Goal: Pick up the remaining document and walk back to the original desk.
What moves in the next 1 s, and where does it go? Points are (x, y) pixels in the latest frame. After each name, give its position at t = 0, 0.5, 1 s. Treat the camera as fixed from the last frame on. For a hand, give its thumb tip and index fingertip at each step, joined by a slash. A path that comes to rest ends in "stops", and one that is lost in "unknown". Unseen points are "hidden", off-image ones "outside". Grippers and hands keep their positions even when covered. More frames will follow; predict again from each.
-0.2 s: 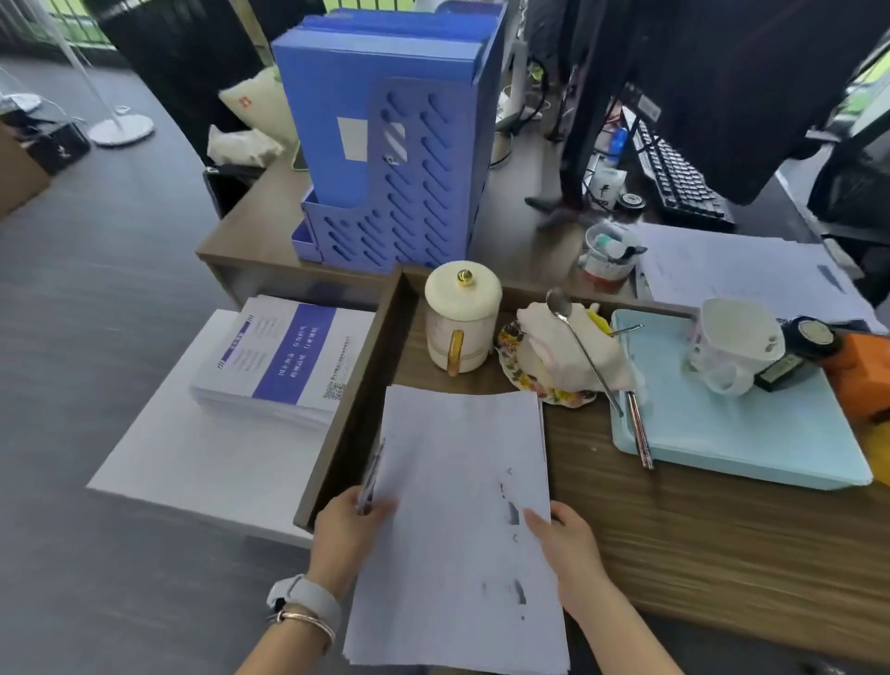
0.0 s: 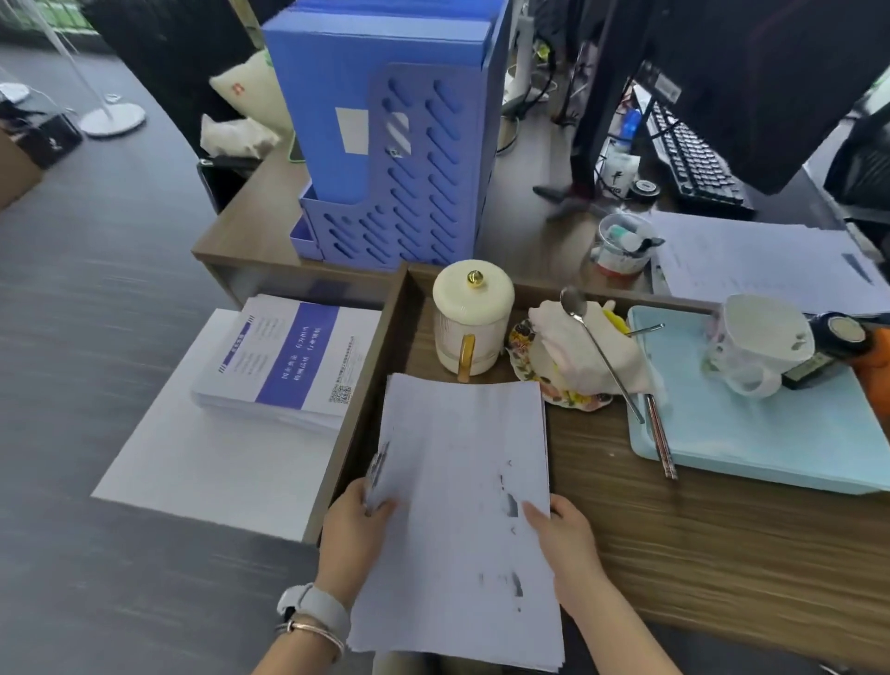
stack of white paper documents: (459, 515) (465, 500) (465, 498)
clear pens with black tips: (374, 476) (407, 437) (414, 442)
left hand: (394, 497)/(390, 501) (411, 458)/(392, 427) (409, 473)/(401, 436)
right hand: (526, 504)/(522, 495) (528, 496)/(534, 486) (531, 498)/(547, 481)

